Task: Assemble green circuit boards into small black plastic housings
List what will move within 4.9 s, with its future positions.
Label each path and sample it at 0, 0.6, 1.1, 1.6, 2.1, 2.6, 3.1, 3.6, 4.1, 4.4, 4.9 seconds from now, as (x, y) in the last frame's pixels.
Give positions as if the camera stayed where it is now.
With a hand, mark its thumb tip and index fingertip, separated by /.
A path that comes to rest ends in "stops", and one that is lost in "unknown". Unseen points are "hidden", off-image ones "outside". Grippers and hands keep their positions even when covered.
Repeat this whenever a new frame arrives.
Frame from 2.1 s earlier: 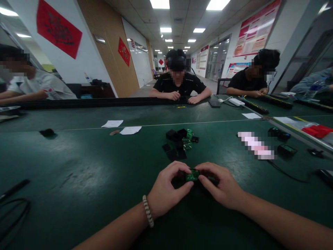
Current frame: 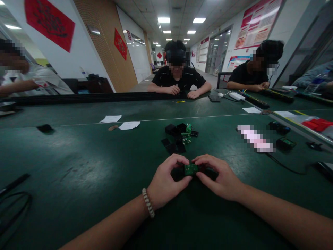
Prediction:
right hand: (200, 175)/(194, 165) (201, 177)/(195, 167) (200, 176)/(194, 168) (200, 176)/(194, 167) (200, 179)/(194, 161) (199, 177)/(194, 164) (200, 175)/(195, 167) (200, 175)/(196, 169) (200, 177)/(197, 171) (201, 176)/(195, 168) (200, 177)/(198, 172)

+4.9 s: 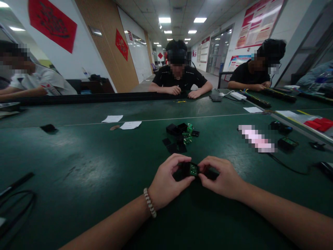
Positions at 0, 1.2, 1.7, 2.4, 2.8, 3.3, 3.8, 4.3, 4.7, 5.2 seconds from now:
black plastic housing box: (190, 169) (189, 171) (189, 171) (189, 171) (190, 169) (191, 169) (198, 169) (201, 172) (199, 174) (196, 175)
right hand: (201, 176)/(199, 172) (200, 177)/(196, 171) (201, 178)/(199, 173) (200, 178)/(197, 172) (201, 177)/(196, 159) (200, 179)/(197, 158) (204, 176)/(201, 157) (200, 186)/(203, 163) (197, 192)/(199, 163) (198, 184)/(196, 166)

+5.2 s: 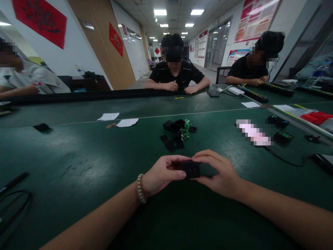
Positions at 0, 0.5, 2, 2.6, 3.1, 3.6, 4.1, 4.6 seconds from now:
black plastic housing box: (191, 169) (191, 169) (183, 170) (184, 170) (184, 170) (184, 170) (184, 169) (184, 162)
left hand: (187, 177)/(192, 161) (187, 180)/(192, 161) (190, 179)/(190, 162) (186, 166)/(187, 164) (192, 177)/(190, 166) (192, 175)/(189, 168) (189, 178)/(189, 158) (185, 170)/(188, 156)
right hand: (194, 179)/(193, 162) (196, 176)/(193, 163) (200, 157)/(199, 160) (196, 165)/(195, 162) (196, 175)/(197, 160) (197, 173)/(197, 160) (200, 167)/(198, 152) (203, 166)/(198, 153)

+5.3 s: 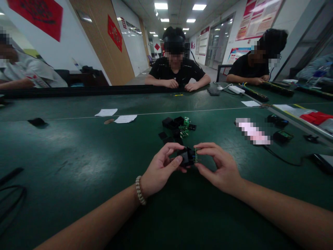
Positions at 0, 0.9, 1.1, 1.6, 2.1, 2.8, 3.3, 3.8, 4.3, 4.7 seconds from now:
small green circuit board: (194, 156) (193, 158) (192, 158) (191, 157) (192, 154) (191, 156) (191, 158) (191, 160) (190, 162) (187, 165)
black plastic housing box: (185, 157) (186, 158) (185, 158) (184, 157) (183, 155) (184, 156) (189, 162) (188, 164) (183, 164) (184, 168)
left hand: (183, 159)/(184, 150) (188, 171)/(186, 152) (189, 171)/(186, 152) (188, 169)/(184, 151) (187, 167)/(183, 150) (188, 169)/(183, 150) (191, 175)/(189, 155) (192, 176)/(189, 157) stops
right hand: (199, 165)/(196, 154) (198, 165)/(194, 155) (199, 164)/(194, 155) (200, 164)/(195, 157) (202, 161)/(196, 160) (199, 163)/(194, 162) (198, 166)/(195, 167) (197, 170)/(194, 169) (198, 167)/(192, 165) (196, 172)/(190, 166)

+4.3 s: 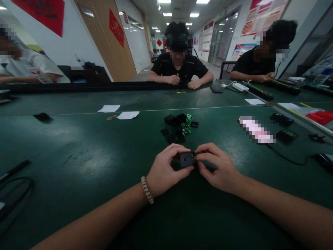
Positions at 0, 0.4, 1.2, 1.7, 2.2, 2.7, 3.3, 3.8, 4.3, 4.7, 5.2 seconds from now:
small green circuit board: (193, 158) (189, 161) (193, 164) (192, 164) (189, 160) (186, 156) stops
black plastic housing box: (186, 160) (187, 163) (192, 167) (191, 167) (188, 163) (185, 159) stops
flat black plastic cover: (181, 139) (181, 139) (181, 139) (187, 141) (195, 145) (197, 145) (197, 145) (196, 145) (192, 145) (196, 144) (197, 147)
left hand: (192, 169)/(191, 153) (192, 171)/(193, 154) (194, 175)/(196, 165) (193, 174)/(194, 164) (190, 169)/(191, 159) (189, 164)/(188, 155) stops
right hand: (201, 163)/(194, 161) (199, 168)/(192, 162) (187, 142)/(185, 139) (184, 144)/(184, 144) (194, 147)/(194, 142) (197, 146)/(202, 150) (195, 152)/(197, 142) (197, 150)/(197, 146) (195, 152)/(196, 147) (196, 150)/(198, 139) (197, 145)/(198, 142)

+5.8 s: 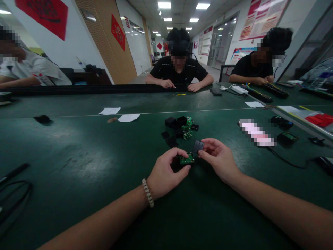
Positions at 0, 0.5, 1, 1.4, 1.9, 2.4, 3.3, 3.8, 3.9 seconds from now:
right hand: (198, 153)/(201, 142) (200, 149)/(198, 140) (200, 150)/(202, 144) (200, 151)/(200, 144) (197, 154)/(199, 143) (198, 154)/(195, 143) (197, 153)/(195, 141) (201, 148)/(194, 144) (202, 148)/(195, 145)

